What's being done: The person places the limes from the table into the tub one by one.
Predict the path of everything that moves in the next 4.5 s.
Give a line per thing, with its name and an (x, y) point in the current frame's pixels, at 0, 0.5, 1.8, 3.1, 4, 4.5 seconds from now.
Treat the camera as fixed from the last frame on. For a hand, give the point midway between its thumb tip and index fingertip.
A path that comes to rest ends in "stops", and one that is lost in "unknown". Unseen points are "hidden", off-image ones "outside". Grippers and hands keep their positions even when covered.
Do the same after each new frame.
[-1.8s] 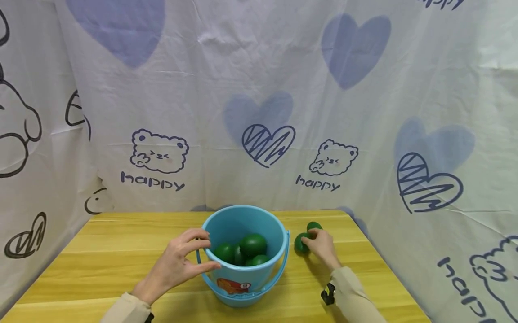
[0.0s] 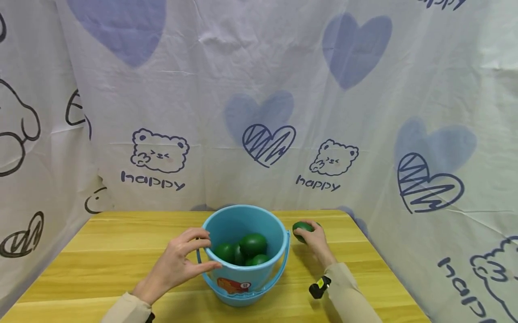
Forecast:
green lime: (303, 231) (297, 218) (266, 214) (234, 234) stops
right hand: (294, 222) (286, 211) (259, 210) (251, 208) (268, 203) (287, 206)

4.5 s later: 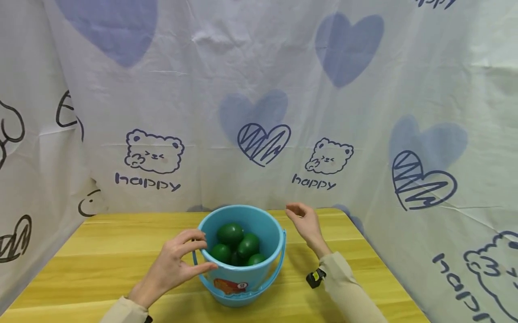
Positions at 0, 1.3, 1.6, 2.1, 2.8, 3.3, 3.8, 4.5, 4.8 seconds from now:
green lime: (311, 231) (311, 231) (311, 231) (311, 229) (315, 228) (312, 224) (310, 220) (299, 211) (292, 209)
right hand: (283, 206) (311, 217) (310, 220) (306, 220) (308, 221) (303, 216) (299, 213) (288, 206) (282, 205)

